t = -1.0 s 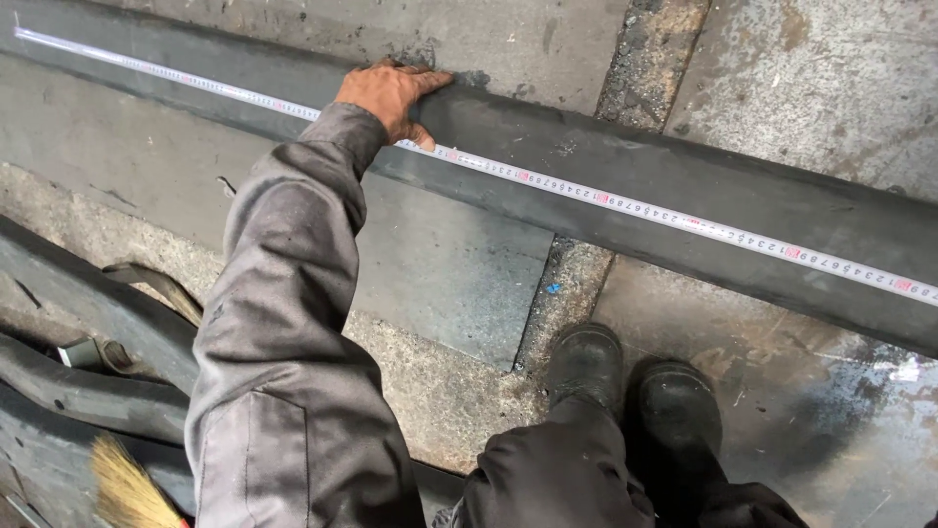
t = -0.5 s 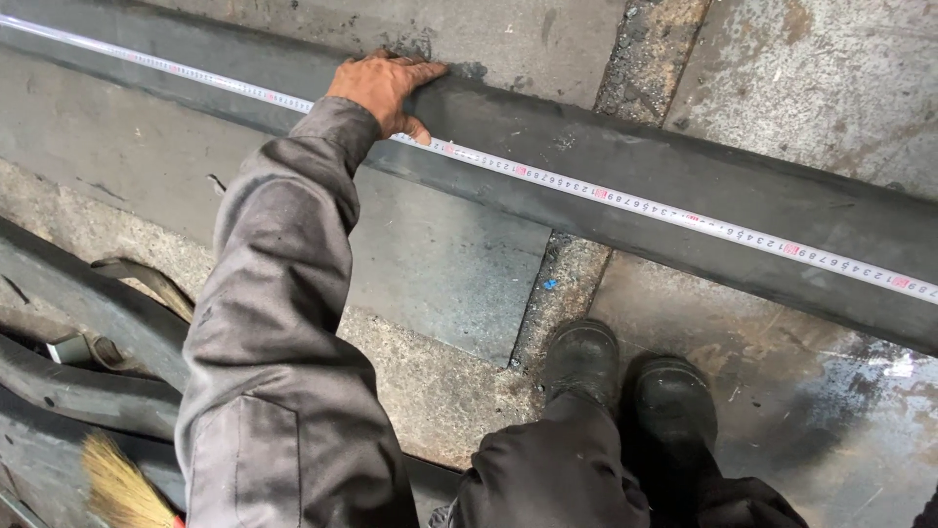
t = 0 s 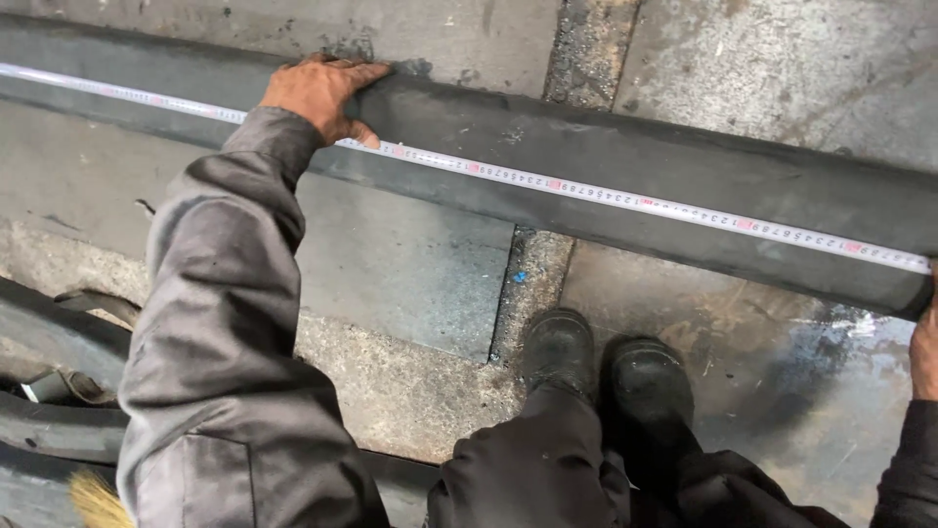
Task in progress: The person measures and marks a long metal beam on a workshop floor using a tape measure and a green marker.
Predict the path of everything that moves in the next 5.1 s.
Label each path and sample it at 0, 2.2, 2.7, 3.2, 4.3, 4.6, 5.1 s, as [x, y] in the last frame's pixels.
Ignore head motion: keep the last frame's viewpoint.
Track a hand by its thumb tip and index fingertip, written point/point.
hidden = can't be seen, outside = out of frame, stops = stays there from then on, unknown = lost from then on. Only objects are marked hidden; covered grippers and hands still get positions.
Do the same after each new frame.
white tape measure: [469, 167] [430, 159] [433, 166] [489, 166] [842, 237] outside outside
left hand: [371, 150]/[381, 63] [388, 159]/[355, 73] [387, 155]/[312, 98] [681, 290]/[696, 238] [767, 296]/[807, 230] [767, 290]/[795, 234] [680, 282]/[690, 230]

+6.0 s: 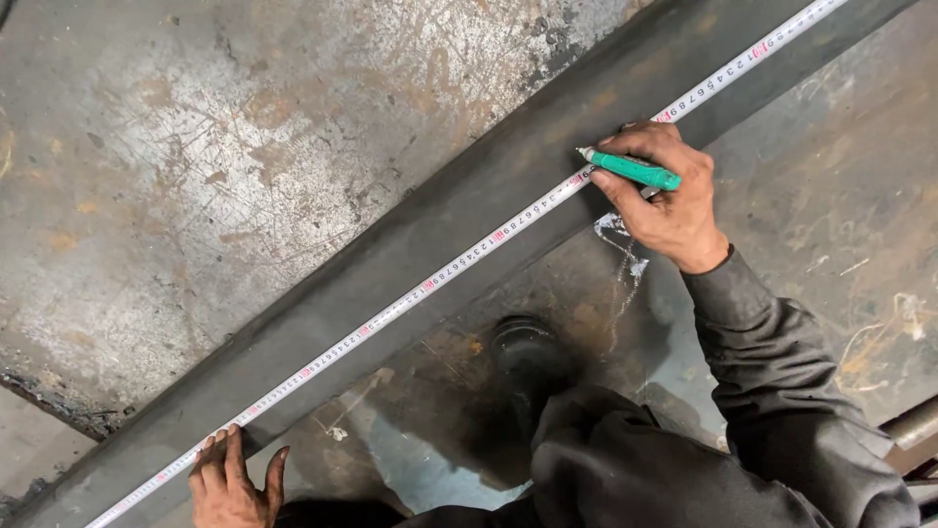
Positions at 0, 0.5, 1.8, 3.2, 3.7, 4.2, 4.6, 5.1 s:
white tape measure: [469, 257] [475, 259] [472, 262] [477, 260] [483, 246] [489, 232] [495, 237] [487, 258]
green marker: [630, 167] [628, 168] [624, 162] [647, 151] [661, 138] [692, 124] [761, 90] [782, 85]
right hand: [598, 172]/[608, 148] [595, 180]/[599, 160] [588, 179]/[595, 167] [605, 168]/[610, 153] [624, 150]/[627, 139] [655, 130]/[659, 113] [733, 83]/[733, 73] [761, 71]/[754, 65]

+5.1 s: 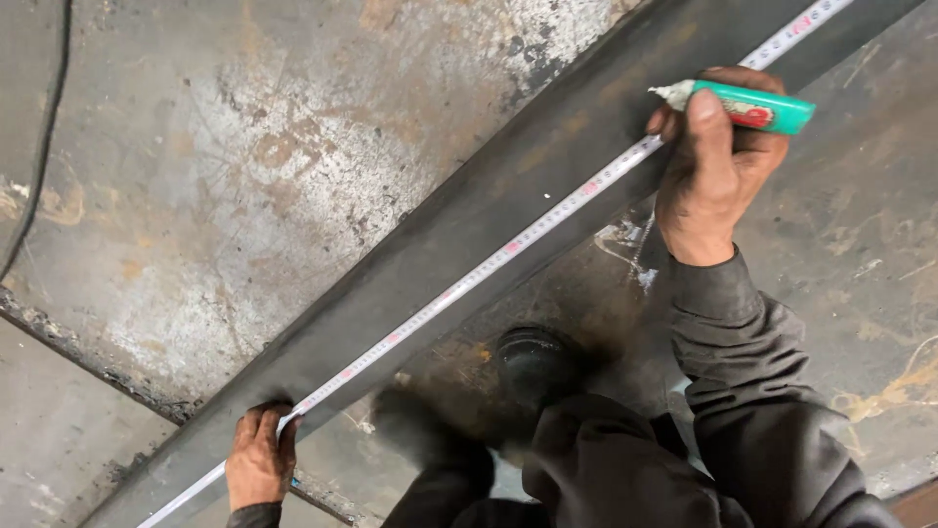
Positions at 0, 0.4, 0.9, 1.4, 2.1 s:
white tape measure: [491, 264] [510, 254] [503, 265] [508, 265] [829, 4]
green marker: [736, 106] [885, 249] [576, 449] [782, 461] [909, 46]
left hand: [296, 418]/[285, 407] [341, 397]/[328, 385] [402, 354]/[391, 341] [421, 342]/[412, 326] [541, 235]/[529, 218]
right hand: [707, 95]/[709, 82] [838, 242]/[855, 215] [543, 453]/[548, 432] [725, 455]/[739, 426] [832, 100]/[846, 45]

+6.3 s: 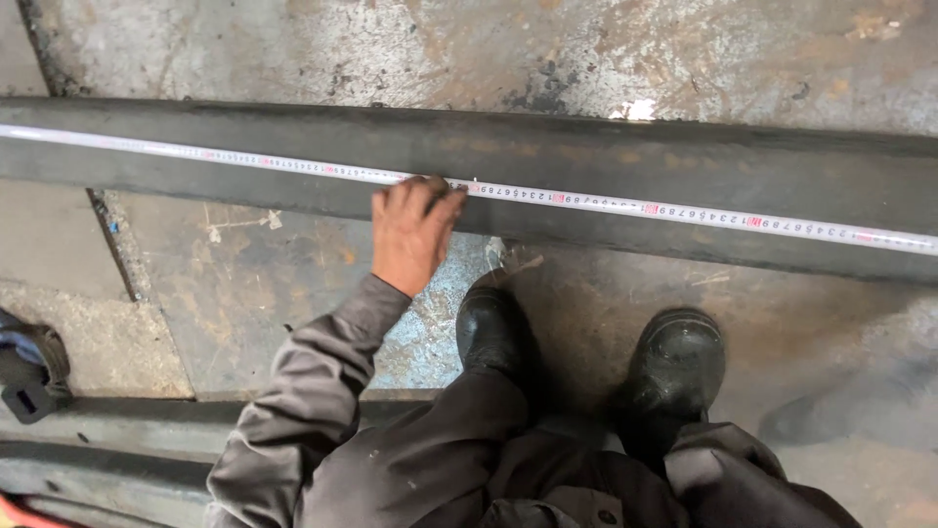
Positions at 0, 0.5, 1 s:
white tape measure: [476, 188] [486, 190] [735, 205]
left hand: [456, 215]/[463, 191] [547, 257]/[550, 210] [564, 243]/[561, 188]

